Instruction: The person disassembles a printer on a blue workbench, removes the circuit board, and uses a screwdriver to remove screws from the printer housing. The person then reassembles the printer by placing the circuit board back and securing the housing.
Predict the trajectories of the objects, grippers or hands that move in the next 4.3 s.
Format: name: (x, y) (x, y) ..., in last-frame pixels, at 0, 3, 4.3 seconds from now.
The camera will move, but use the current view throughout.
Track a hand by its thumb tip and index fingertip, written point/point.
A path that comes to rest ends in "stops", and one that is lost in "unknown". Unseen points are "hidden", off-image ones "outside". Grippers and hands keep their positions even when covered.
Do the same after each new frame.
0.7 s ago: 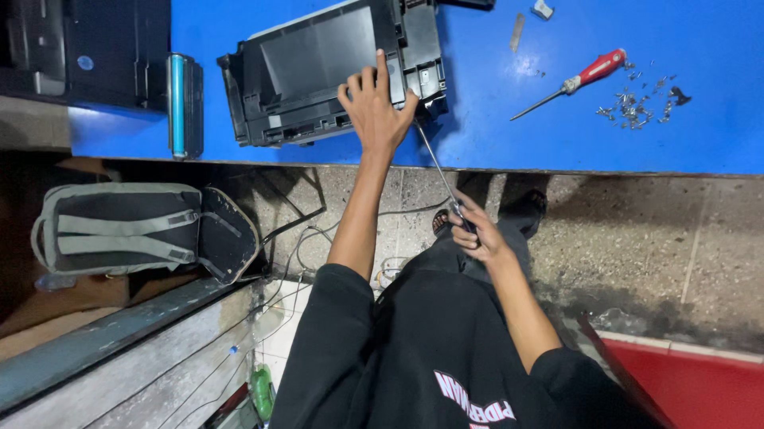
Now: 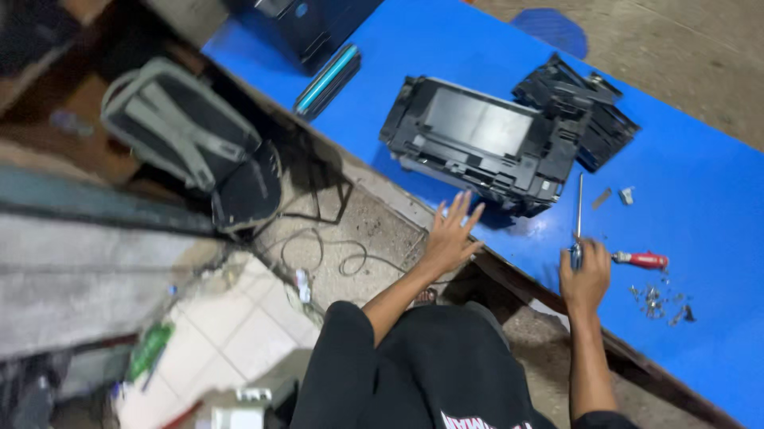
partly disassembled black printer: (480, 143) hidden (462, 230)
long black-handled screwdriver: (579, 226) hidden (553, 304)
black power cord: (358, 255) (346, 296) (387, 302)
left hand: (480, 245)/(477, 208) (375, 317)/(380, 315) (446, 308)/(444, 307)

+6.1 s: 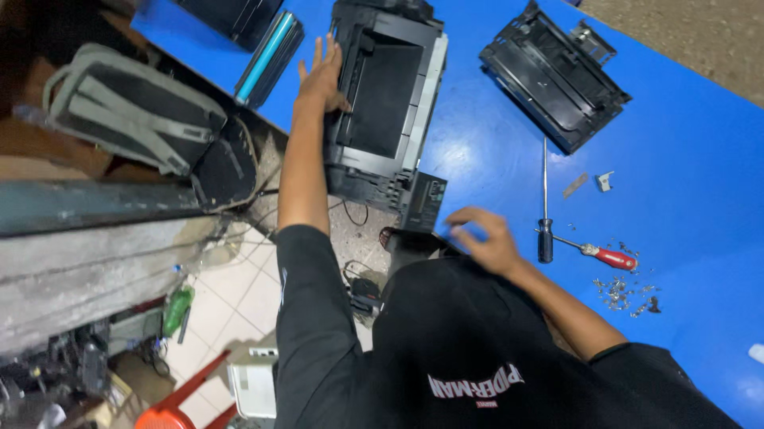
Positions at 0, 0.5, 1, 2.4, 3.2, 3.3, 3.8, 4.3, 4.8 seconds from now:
partly disassembled black printer: (382, 107) (353, 102) (342, 124) stops
left hand: (347, 116)/(335, 45) (307, 140)/(284, 125) (378, 347)/(370, 347) (413, 355)/(411, 354) (320, 167)/(309, 151) (321, 168)/(314, 155) stops
right hand: (454, 231)/(449, 222) (433, 215)/(428, 194) (414, 235)/(408, 196) (418, 246)/(398, 207) (413, 250)/(397, 229) stops

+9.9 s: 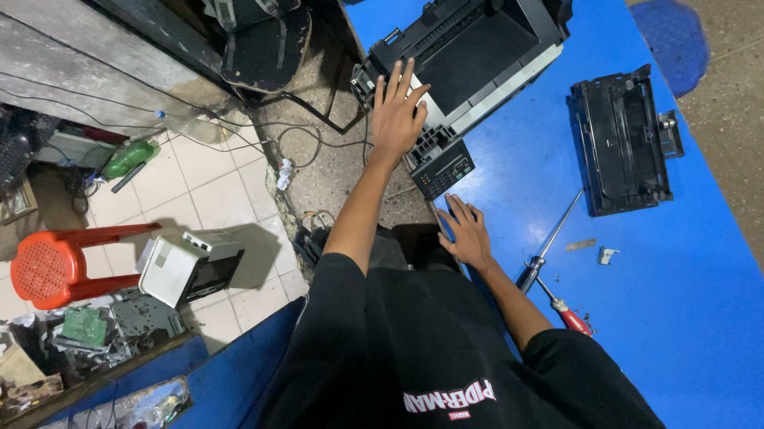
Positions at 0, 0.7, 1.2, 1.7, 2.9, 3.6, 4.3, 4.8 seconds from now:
left hand: (422, 102)/(428, 88) (422, 101)/(429, 88) (423, 101)/(429, 87) (423, 101)/(428, 88) (433, 104)/(434, 90) (436, 98)/(425, 68) (432, 100)/(431, 82) (431, 98)/(432, 80)
right hand: (440, 236)/(440, 210) (441, 235)/(441, 210) (442, 235)/(441, 210) (442, 235)/(441, 209) (511, 114)/(500, 117) (475, 105)/(473, 117) stops

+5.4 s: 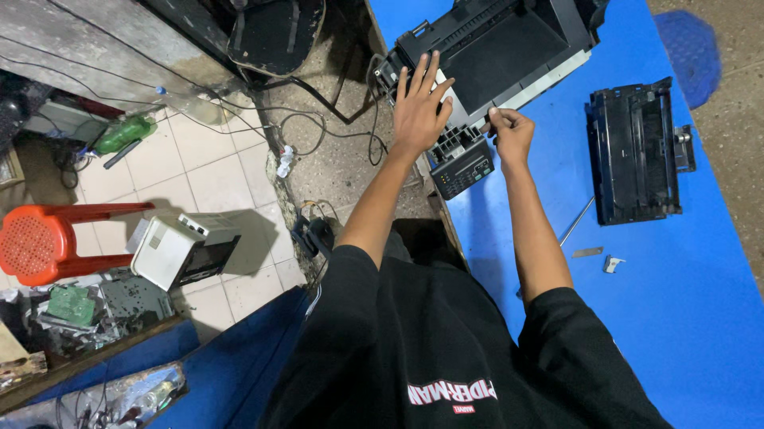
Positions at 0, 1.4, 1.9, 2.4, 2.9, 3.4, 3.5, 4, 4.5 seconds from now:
left hand: (450, 98)/(451, 80) (449, 101)/(450, 85) (465, 122)/(458, 99) (389, 204)/(375, 179) (338, 346)/(323, 351) (354, 322)/(349, 320) (353, 325)/(349, 324) (370, 322)/(367, 321) (378, 329)/(372, 327)
right hand: (492, 109)/(487, 116) (453, 212)/(466, 196) (441, 233)/(458, 201) (449, 244)/(463, 194) (452, 242)/(471, 200) (453, 238)/(467, 184) (453, 236)/(467, 183) (447, 241)/(458, 187) (446, 245)/(454, 189)

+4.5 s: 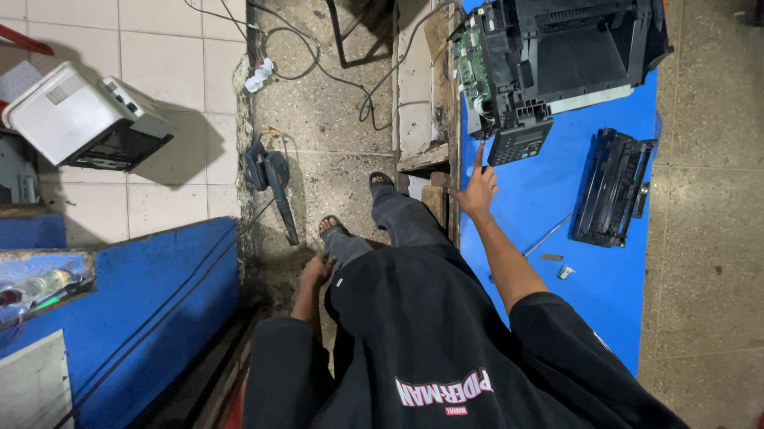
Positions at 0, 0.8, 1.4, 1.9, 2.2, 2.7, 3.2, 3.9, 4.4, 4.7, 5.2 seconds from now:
left hand: (340, 253)/(330, 249) (355, 246)/(343, 241) (355, 248)/(342, 243) (352, 248)/(340, 244) (354, 249)/(342, 244) (353, 247)/(341, 242) (354, 245)/(341, 241) (435, 145)/(448, 112) (469, 89)/(502, 60) (467, 90)/(499, 65) (482, 89)/(498, 69)

